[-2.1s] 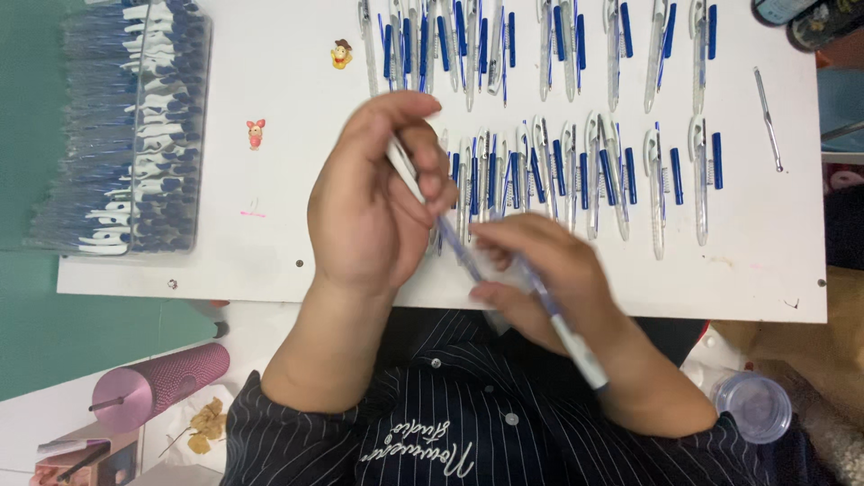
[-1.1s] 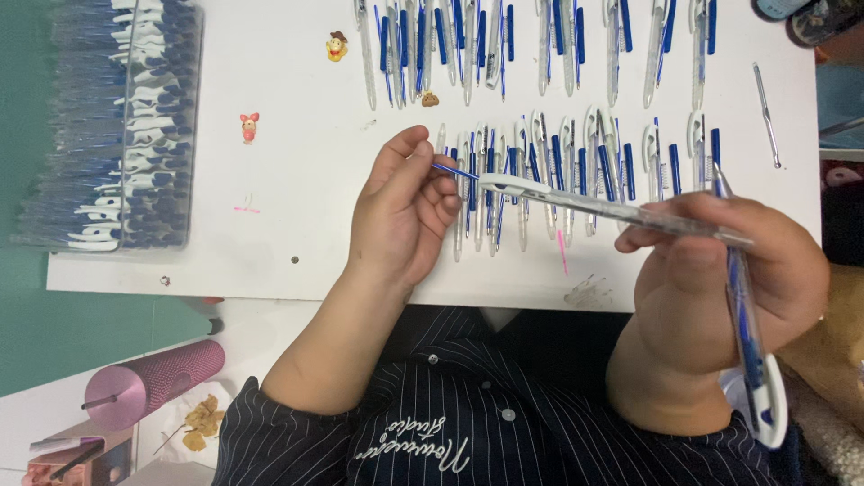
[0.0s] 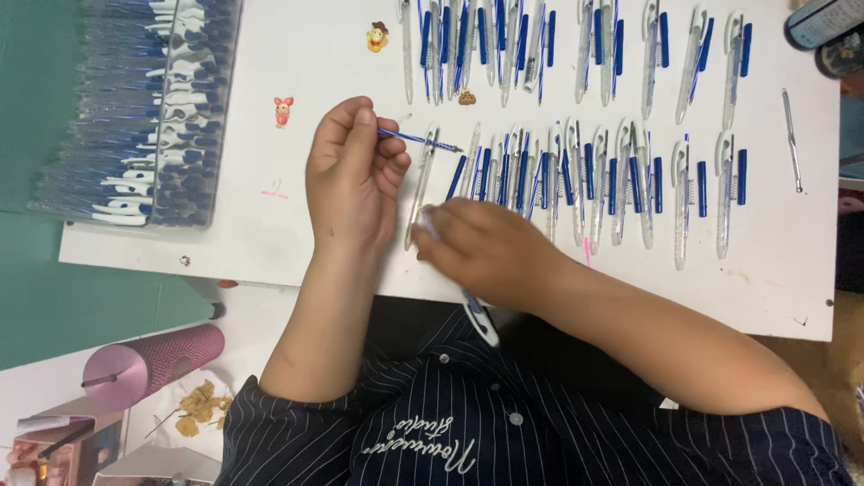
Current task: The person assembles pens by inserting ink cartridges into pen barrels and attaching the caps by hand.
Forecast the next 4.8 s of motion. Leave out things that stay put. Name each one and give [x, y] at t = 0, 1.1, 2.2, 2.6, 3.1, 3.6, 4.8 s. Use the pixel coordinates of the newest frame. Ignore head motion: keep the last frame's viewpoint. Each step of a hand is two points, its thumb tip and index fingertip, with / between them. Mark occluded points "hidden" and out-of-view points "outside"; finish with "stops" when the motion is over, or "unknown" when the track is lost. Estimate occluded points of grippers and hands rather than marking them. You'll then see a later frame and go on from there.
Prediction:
assembled blue pen with white clip: [462, 286] [552, 239] [555, 197] [711, 211] [783, 229] [775, 236] [800, 252]
clear pen barrel with white clip: [421, 186] hidden [439, 191] [453, 184] [442, 177] [436, 177] [429, 175]
thin blue ink cartridge: [391, 134] [431, 208] [442, 197] [458, 191] [457, 191] [443, 191] [434, 185]
left hand: [361, 115]/[364, 106] [456, 149]/[448, 132] [436, 170]/[429, 151] [454, 168]/[449, 153] [480, 180]/[447, 133] [474, 181]/[442, 130] [127, 101]/[129, 94]
right hand: [430, 244]/[414, 231] [521, 179]/[516, 172] [553, 155]/[525, 132] [687, 147]/[699, 125] [785, 173]/[791, 161] [780, 182]/[787, 170] [812, 195]/[813, 186]

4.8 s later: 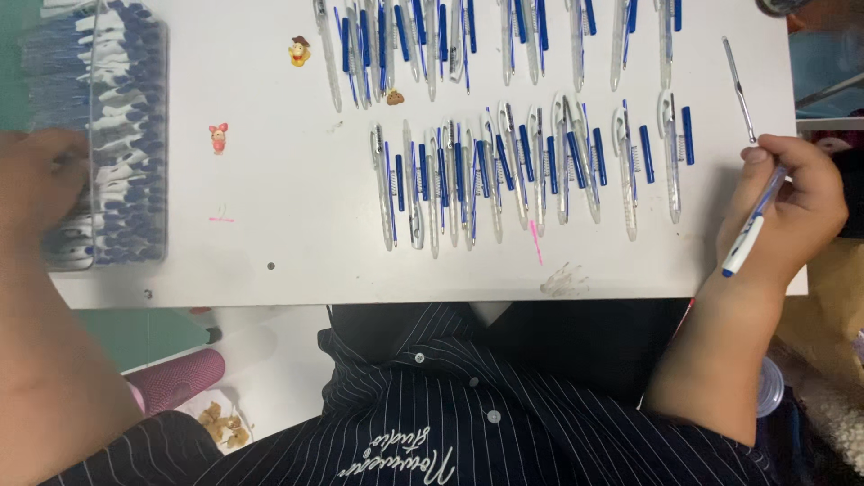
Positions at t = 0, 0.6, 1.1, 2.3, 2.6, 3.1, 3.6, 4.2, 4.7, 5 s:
assembled blue pen with white clip: [759, 213] [819, 155] [742, 79] [677, 123] [742, 43] [747, 17] [687, 56] [646, 136] [613, 141] [610, 143]
clear pen barrel with white clip: hidden [427, 20] outside [521, 43] [547, 74] [540, 123] [475, 134] [457, 122] [466, 116] [470, 111]
blue pen plunger cap: hidden outside outside outside outside outside [570, 29] outside outside outside
thin blue ink cartridge: hidden hidden [503, 74] hidden hidden [505, 157] [441, 166] [435, 168] hidden hidden
left hand: [87, 153]/[89, 145] [387, 59]/outside outside [513, 52]/outside [532, 51]/[580, 37] [544, 100]/[575, 78] [544, 37]/[559, 79] outside/[509, 18] [503, 8]/[522, 21] [504, 8]/[523, 20]
right hand: [763, 152]/[763, 142] [853, 106]/[727, 38] [618, 33]/outside [580, 71]/[583, 41] outside outside [591, 1]/[576, 21] [542, 97]/[568, 66] [520, 88]/[538, 77] [521, 84]/[535, 81]

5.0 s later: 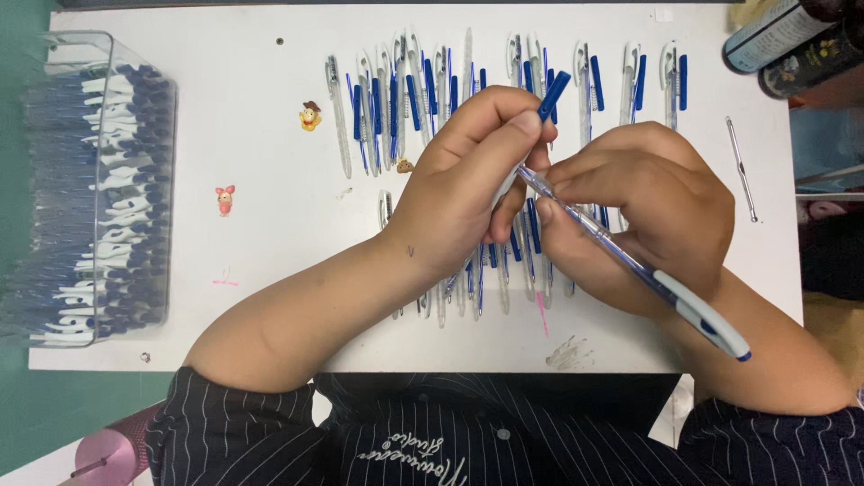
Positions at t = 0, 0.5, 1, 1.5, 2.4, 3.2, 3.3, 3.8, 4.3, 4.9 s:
assembled blue pen with white clip: [635, 263] [714, 193] [728, 233] [651, 270] [594, 283] [724, 232] [783, 218] hidden hidden [399, 360]
clear pen barrel with white clip: [491, 209] [505, 224] [459, 272] [341, 297] [391, 259] [577, 185] [612, 173] [711, 123] [684, 189] [315, 305]
blue pen plunger cap: [552, 97] [584, 113] [551, 176] [366, 244] hidden hidden hidden hidden [390, 239] [390, 239]
thin blue ink cartridge: hidden hidden hidden hidden [410, 256] [530, 166] [517, 164] [524, 205] [393, 222] [335, 214]
left hand: [530, 120]/[547, 127] [561, 140]/[574, 156] [498, 210]/[516, 217] [359, 269]/[348, 290] [330, 146]/[387, 161] [461, 149]/[482, 158] [474, 156]/[493, 161] [515, 214]/[526, 221] [373, 238]/[376, 224] [315, 235]/[317, 228]
right hand: [545, 193]/[559, 192] [598, 131]/[610, 100] [596, 150]/[604, 129] [590, 174]/[587, 182] [510, 235]/[495, 218] [640, 182]/[627, 140] [713, 168]/[682, 113] [838, 88]/[797, 99] [817, 207]/[767, 180] [365, 364]/[347, 306]

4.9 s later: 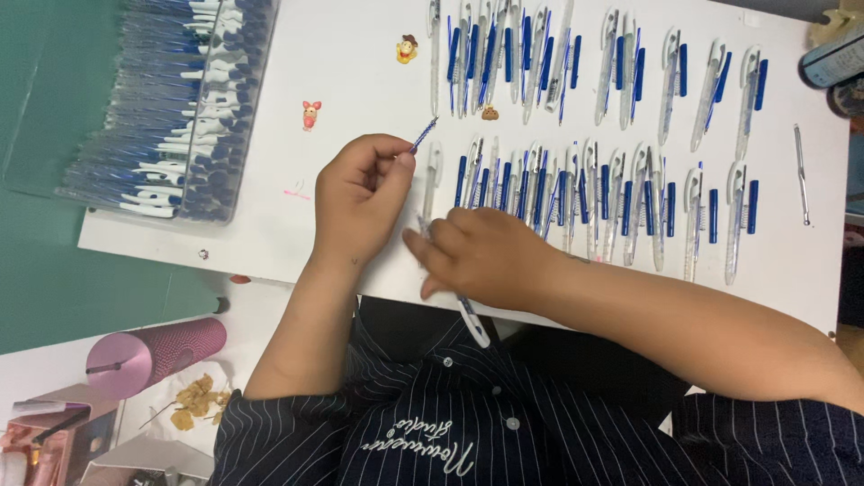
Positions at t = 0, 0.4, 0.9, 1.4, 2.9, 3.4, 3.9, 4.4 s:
assembled blue pen with white clip: [459, 294] [492, 208] [555, 185] [500, 204] [789, 214] [810, 208] [839, 205] outside
clear pen barrel with white clip: [429, 192] [429, 192] [429, 192] [429, 161] [456, 191] stops
thin blue ink cartridge: [409, 151] [417, 201] [453, 191] hidden [442, 202] [442, 202] [442, 202] hidden
clear pen barrel with white clip: hidden hidden hidden hidden hidden [161, 95] [126, 51] [729, 48]
left hand: [405, 156]/[408, 150] [435, 190]/[441, 191] [448, 203]/[454, 210] [444, 182]/[427, 198] [180, 127]/[181, 106] [202, 112]/[174, 76] [167, 60]/[143, 78] [724, 56]/[793, 31]
right hand: [424, 294]/[418, 234] [504, 180]/[466, 170] [545, 135]/[536, 133] [519, 182]/[481, 165] [774, 171]/[768, 165] [797, 165]/[807, 155] [831, 155]/[840, 146] outside

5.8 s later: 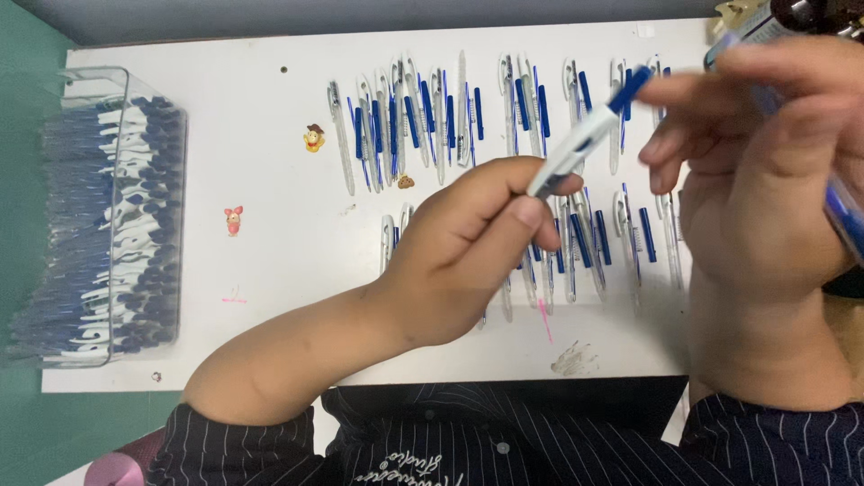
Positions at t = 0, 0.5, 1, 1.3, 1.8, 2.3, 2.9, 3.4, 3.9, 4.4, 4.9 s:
assembled blue pen with white clip: [817, 169] [775, 171] [712, 170] [683, 197] [638, 277] [615, 282] [679, 258] [709, 230] [655, 295] [684, 325] [533, 383]
clear pen barrel with white clip: [533, 196] [544, 194] [525, 198] [493, 229] [469, 214] [486, 212] [486, 194] [395, 244] [344, 272] [395, 332] [466, 287]
blue pen plunger cap: [629, 89] [651, 126] [600, 140] [568, 159] [510, 109] [528, 123] [515, 108] [574, 193] [361, 252] [371, 255] [371, 255]
thin blue ink cartridge: hidden hidden hidden hidden hidden hidden hidden hidden hidden [379, 369] [456, 289]
left hand: [535, 205]/[579, 185] [550, 200]/[582, 181] [536, 179]/[555, 200] [536, 173]/[570, 203] [486, 130]/[532, 157] [500, 141]/[544, 163] [487, 140]/[538, 149] [532, 218]/[546, 228] [357, 265]/[346, 281] [406, 284]/[453, 265] [408, 227]/[428, 217]
right hand: [784, 111]/[720, 73] [692, 100]/[661, 97] [623, 128]/[603, 119] [579, 146]/[561, 142] [541, 230]/[549, 195] [515, 214]/[532, 213] [588, 197]/[577, 163] [603, 161]/[579, 159] [574, 214]/[569, 207] [591, 263]/[579, 248] [477, 334]/[472, 310]

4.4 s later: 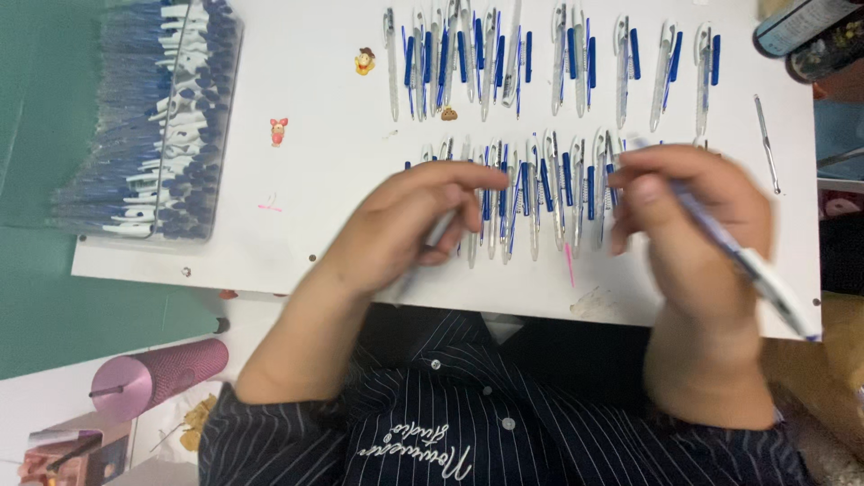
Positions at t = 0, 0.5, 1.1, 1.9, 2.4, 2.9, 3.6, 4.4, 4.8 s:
assembled blue pen with white clip: [722, 240] [565, 291] [574, 329] [483, 312] [403, 286] [437, 259] [439, 244] [581, 217] [837, 257]
clear pen barrel with white clip: [429, 243] [500, 215] [499, 253] [388, 223] [365, 196] [349, 159] [349, 159] [405, 175] [405, 189]
thin blue ink cartridge: [416, 267] [494, 208] [429, 139] [263, 108] [257, 103] [379, 139] [379, 176] [414, 175] [411, 188]
left hand: [453, 184]/[498, 176] [450, 150]/[471, 143] [429, 153]/[453, 148] [276, 120]/[296, 120] [264, 114]/[290, 115] [383, 154]/[408, 162] [396, 190]/[380, 206] [418, 181]/[399, 174] [205, 75]/[198, 81]
right hand: [636, 181]/[625, 167] [514, 244]/[513, 217] [507, 291]/[513, 283] [441, 270]/[435, 268] [410, 261]/[392, 249] [402, 209]/[405, 209] [431, 204]/[439, 212] [534, 172]/[542, 171] [819, 187]/[808, 194]

